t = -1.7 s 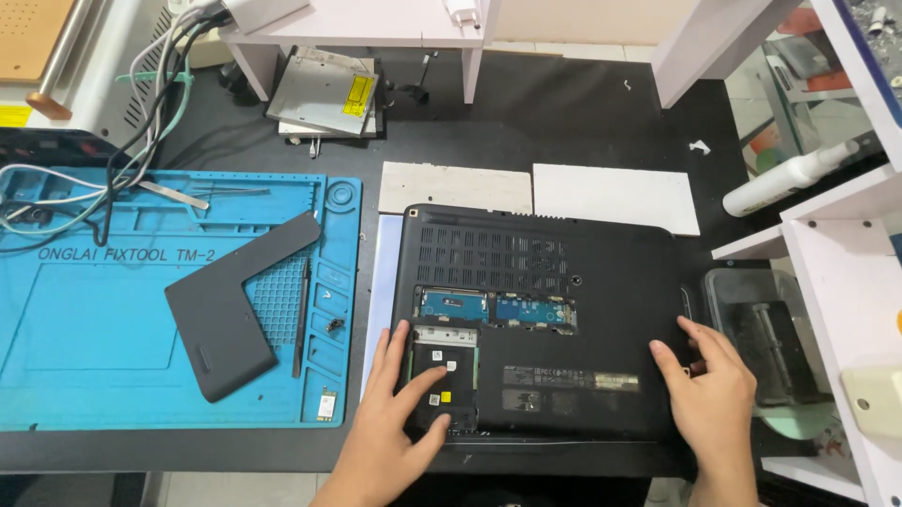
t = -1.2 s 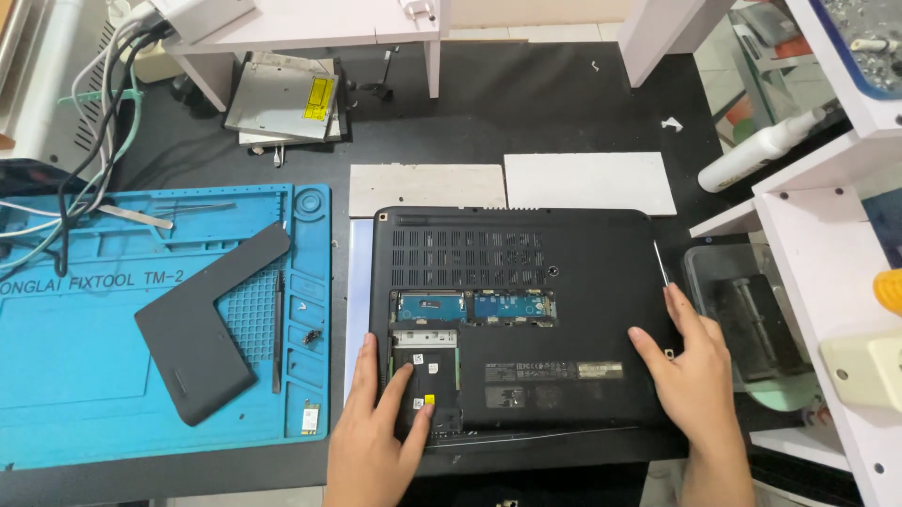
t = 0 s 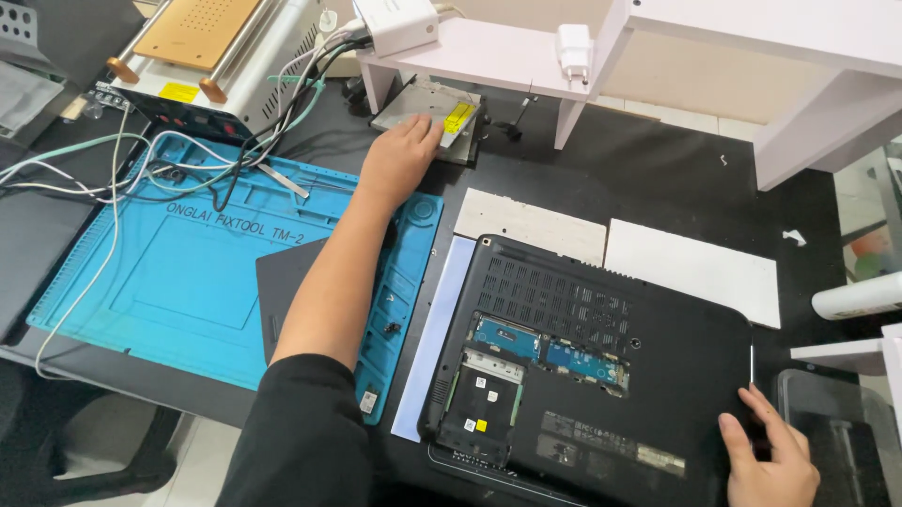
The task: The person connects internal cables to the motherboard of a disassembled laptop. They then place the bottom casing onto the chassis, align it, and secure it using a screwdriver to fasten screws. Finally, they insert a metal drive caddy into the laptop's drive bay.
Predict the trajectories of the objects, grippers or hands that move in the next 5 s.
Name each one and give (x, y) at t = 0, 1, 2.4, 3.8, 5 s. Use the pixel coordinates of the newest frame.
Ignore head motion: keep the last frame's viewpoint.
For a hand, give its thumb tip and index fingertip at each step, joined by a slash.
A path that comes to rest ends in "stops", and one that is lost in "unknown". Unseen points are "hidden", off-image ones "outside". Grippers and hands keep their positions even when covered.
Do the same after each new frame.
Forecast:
black laptop: (589, 369) (589, 369) (583, 369) (586, 376) (640, 376)
silver optical drive with yellow label: (427, 113) (502, 168) (805, 465) (753, 386) (824, 436)
left hand: (434, 151)/(435, 126) (440, 192)/(430, 169) (542, 389)/(533, 325) (461, 352)/(457, 308) (606, 351)/(610, 291)
right hand: (723, 420)/(744, 399) (741, 421)/(767, 397) (842, 502)/(848, 473) (797, 402)/(782, 373) (853, 480)/(860, 452)

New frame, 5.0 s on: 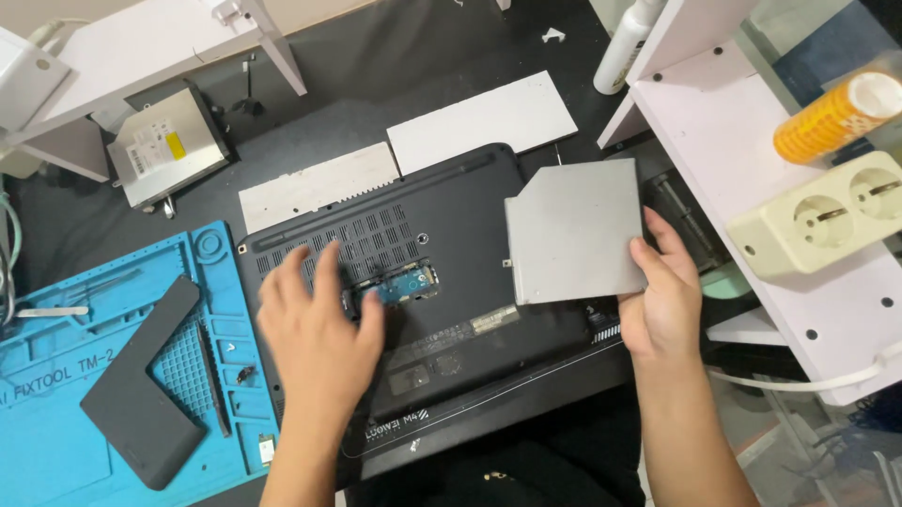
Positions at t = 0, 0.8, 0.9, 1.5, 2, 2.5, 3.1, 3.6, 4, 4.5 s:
black laptop: (416, 293) (422, 289) (424, 284) (408, 267) (393, 264) (377, 258) (377, 261) stops
silver optical drive with yellow label: (575, 232) (594, 225) (603, 222) (588, 170) (588, 174) (554, 154) (581, 98) (604, 87) (569, 110) (567, 115)
left hand: (372, 295)/(332, 245) (509, 146)/(452, 166) (506, 133)/(452, 163) (479, 96)/(439, 134) (457, 85)/(426, 126) (423, 48)/(397, 103) (423, 51)/(400, 108) (429, 55)/(403, 108) (435, 57)/(410, 109) (449, 65)/(413, 117)
right hand: (638, 240)/(638, 210) (650, 249)/(657, 220) (659, 248)/(670, 218) (648, 189)/(648, 163) (654, 182)/(652, 151) (618, 178)/(592, 168) (657, 100)/(664, 56) (682, 91)/(687, 48) (633, 104)/(636, 64) (624, 129)/(639, 93)

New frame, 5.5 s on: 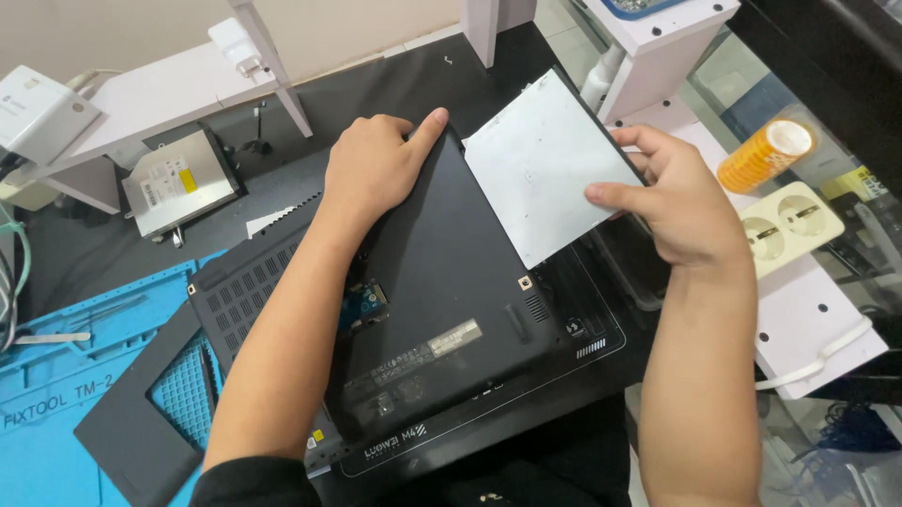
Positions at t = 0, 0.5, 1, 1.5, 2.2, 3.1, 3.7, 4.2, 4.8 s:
black laptop: (383, 296) (371, 294) (372, 299) (380, 301) (388, 305) (394, 299) (393, 300) (396, 307) (397, 308)
silver optical drive with yellow label: (547, 169) (635, 77) (523, 232) (498, 235) (580, 180) (557, 193) (506, 206) (506, 232) hidden
left hand: (442, 114)/(415, 153) (411, 101)/(391, 149) (414, 102)/(395, 146) (435, 128)/(405, 163) (450, 133)/(422, 172) (458, 136)/(429, 173) (454, 137)/(426, 174) (463, 148)/(433, 184) (473, 150)/(438, 185)
right hand: (590, 188)/(591, 143) (673, 106)/(694, 52) (577, 203)/(583, 217) (576, 224)/(557, 215) (635, 174)/(647, 113) (598, 176)/(599, 138) (514, 206)/(512, 169) (537, 209)/(492, 194) (498, 248)/(499, 195)

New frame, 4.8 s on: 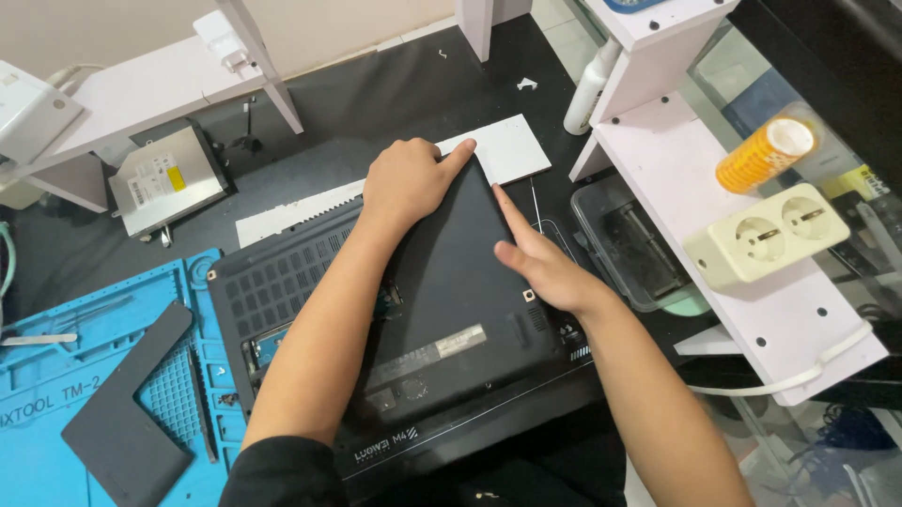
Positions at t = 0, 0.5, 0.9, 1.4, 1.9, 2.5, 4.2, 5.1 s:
black laptop: (395, 301) (398, 307) (397, 322) (406, 327) (411, 326) (405, 320) (394, 327) (394, 327)
screwdriver with black and blue handle: (536, 208) (536, 208) (536, 208) (536, 208) (536, 208) (536, 208) (556, 208) (593, 216)
left hand: (472, 143)/(435, 178) (473, 166)/(439, 190) (287, 270)/(265, 254) (272, 380)/(235, 359) (272, 388)/(243, 361) (272, 398)/(247, 369) (138, 340)/(138, 336) (159, 464)/(144, 460)
right hand: (497, 241)/(497, 188) (490, 240)/(479, 226) (493, 236)/(518, 235) (480, 233)/(524, 254) (481, 228)/(524, 253) (480, 227)/(519, 243) (577, 239)/(583, 242) (602, 239)/(600, 227)

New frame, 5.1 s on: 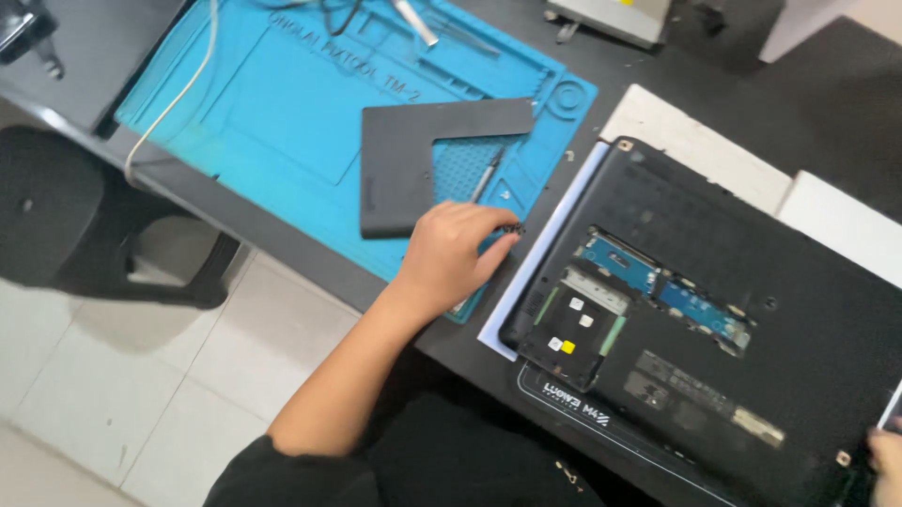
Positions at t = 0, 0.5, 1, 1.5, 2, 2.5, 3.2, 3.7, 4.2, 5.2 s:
screwdriver with black and blue handle: (891, 408) outside (793, 409) (801, 432) (773, 401) (768, 406) (857, 452) (888, 466) (877, 453) (781, 404)
clump of small black screws: (516, 228) (720, 383) (705, 387) (725, 394) (732, 392) (734, 395) (742, 384) (557, 160) (569, 165) (601, 178)
single small black screw: hidden hidden hidden hidden hidden hidden (899, 440) outside outside (765, 308)
left hand: (513, 242)/(510, 229) (762, 401)/(776, 380) (754, 390)/(772, 378) (759, 386)/(777, 376) (757, 390)/(768, 378) (746, 390)/(766, 380) (751, 386)/(762, 371) (567, 166)/(576, 154) (601, 190)/(623, 144) (763, 300)/(774, 290)
right hand: (869, 430)/(883, 422) outside (743, 400)/(760, 384) (758, 401)/(780, 390) (764, 401)/(780, 389) (774, 411)/(786, 397) (819, 436)/(803, 434) (844, 454)/(819, 448) (858, 438)/(830, 439) (774, 396)/(745, 363)

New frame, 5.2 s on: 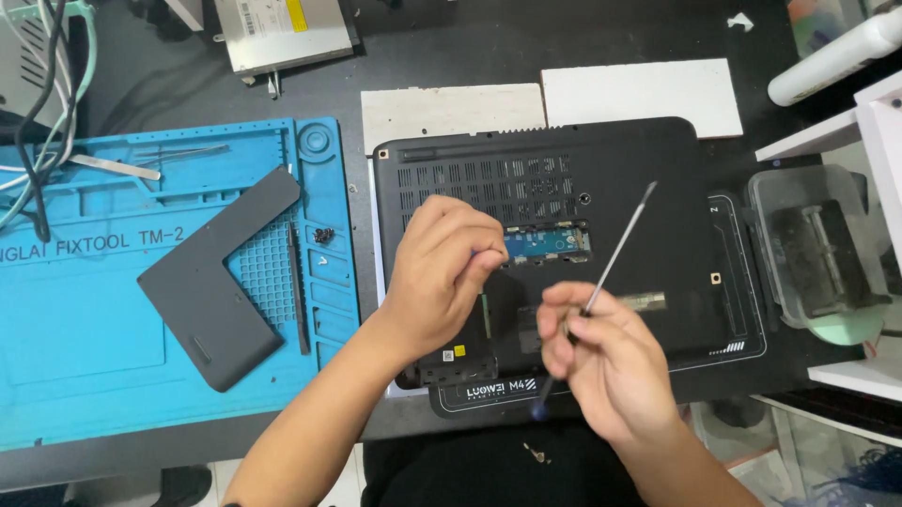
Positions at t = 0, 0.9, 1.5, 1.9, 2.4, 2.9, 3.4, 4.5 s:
screwdriver with black and blue handle: (589, 307) (635, 330) (643, 329) (655, 330) (687, 297) (732, 169) (702, 147) (686, 141)
single small black screw: (505, 262) (511, 283) (515, 272) (518, 274) (536, 281) (596, 204) (595, 191) (597, 185)
left hand: (502, 254)/(496, 246) (503, 280)/(510, 270) (498, 276)/(507, 269) (508, 278)/(511, 267) (527, 293)/(528, 278) (524, 288)/(510, 217) (519, 283)/(509, 219) (518, 281)/(507, 218)
right hand: (578, 307)/(547, 292) (657, 346)/(660, 328) (665, 342)/(672, 329) (687, 347)/(719, 340) (760, 303)/(794, 301) (805, 152)/(899, 94) (736, 117)/(802, 62) (719, 117)/(747, 62)

